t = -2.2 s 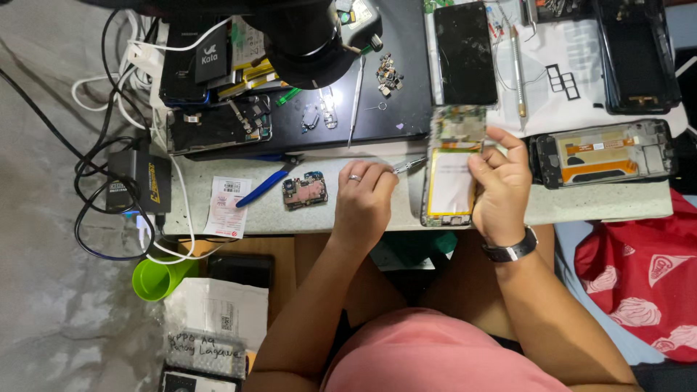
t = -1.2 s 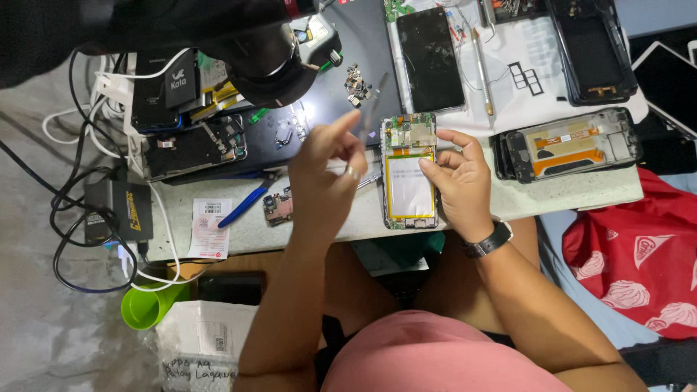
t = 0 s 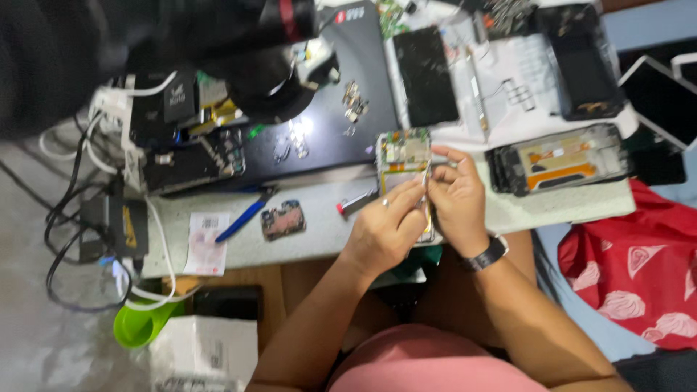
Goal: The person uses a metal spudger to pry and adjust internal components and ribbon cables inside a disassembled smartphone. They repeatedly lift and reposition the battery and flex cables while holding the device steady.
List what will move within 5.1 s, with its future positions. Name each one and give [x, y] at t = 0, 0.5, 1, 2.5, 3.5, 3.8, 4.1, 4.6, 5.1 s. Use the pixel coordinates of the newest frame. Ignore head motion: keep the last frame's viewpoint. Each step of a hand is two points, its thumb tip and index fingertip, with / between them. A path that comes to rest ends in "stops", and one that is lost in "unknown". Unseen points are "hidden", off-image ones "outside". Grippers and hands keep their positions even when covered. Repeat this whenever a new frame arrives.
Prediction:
metal spudger: [424, 191] [426, 187] [422, 176] [424, 182] [427, 172] stops
left hand: [422, 214]/[413, 217] [421, 217]/[415, 218] [421, 212]/[418, 205] [418, 211]/[418, 207] [429, 217]/[423, 205] [428, 213]/[423, 200] [431, 199]/[423, 202] [428, 196]/[418, 202] [424, 195]/[421, 196]
right hand: [426, 179]/[436, 147] [425, 180]/[435, 147] [424, 183]/[432, 151] [423, 182]/[433, 149] [428, 177]/[433, 150] [429, 174]/[434, 153] [430, 172]/[435, 156] [429, 171]/[437, 162] [430, 171]/[440, 159]

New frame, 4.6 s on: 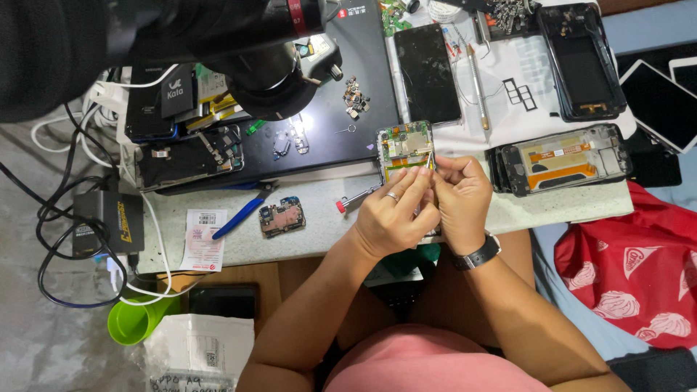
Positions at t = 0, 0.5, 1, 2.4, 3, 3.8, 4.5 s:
opened smartphone with exposed battery: [407, 169] [411, 170] [412, 177] [415, 184] [413, 186] [412, 185] [412, 181]
metal spudger: [429, 169] [428, 170] [409, 183] [404, 195] [395, 202] [390, 199] [392, 195]
small strip of yellow tape: hidden hidden hidden [417, 165] [416, 165] [438, 146] [445, 146]
left hand: [431, 196]/[421, 201] [427, 194]/[424, 195] [414, 192]/[414, 191] [412, 199]/[408, 198] [406, 192]/[404, 192] [401, 187]/[400, 183] [403, 184]/[401, 178]
right hand: [430, 171]/[438, 162] [431, 171]/[442, 159] [426, 170]/[437, 145] [429, 165]/[428, 151] [425, 161]/[426, 158] [446, 140]/[444, 144] [460, 149]/[445, 141]

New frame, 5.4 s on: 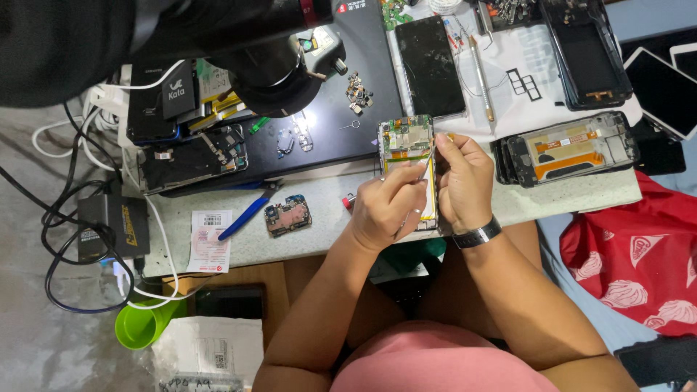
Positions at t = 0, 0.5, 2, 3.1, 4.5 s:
metal spudger: [414, 196] [422, 184] [391, 183] [410, 187] [407, 205]
left hand: [421, 191]/[419, 188] [428, 188]/[424, 191] [402, 171]/[403, 166] [415, 193]/[414, 191] [416, 202]/[417, 193]
right hand: [444, 138]/[441, 139] [442, 137]/[441, 138] [431, 143]/[432, 138] [429, 149]/[426, 130] [430, 149]/[427, 119]

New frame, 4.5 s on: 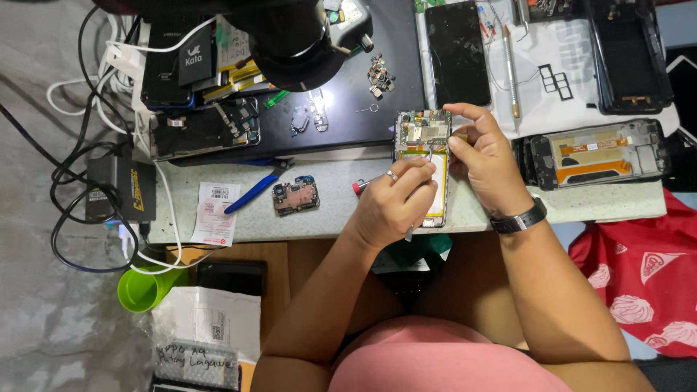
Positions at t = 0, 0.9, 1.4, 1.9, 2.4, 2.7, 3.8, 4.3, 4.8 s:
opened smartphone with exposed battery: [423, 166] [422, 170] [424, 170] [424, 172] [425, 172] [424, 170] [432, 176] stops
metal spudger: [419, 196] [359, 165] [359, 158] [356, 156] [357, 162] [355, 164] [345, 77] [356, 90] [356, 90]
left hand: [429, 194]/[431, 184] [376, 154]/[368, 152] [375, 146]/[368, 148] [379, 145]/[370, 146] [383, 149]/[374, 149] [375, 152]/[362, 153] [359, 124]/[362, 93] [425, 134]/[430, 114] [417, 125]/[417, 117]

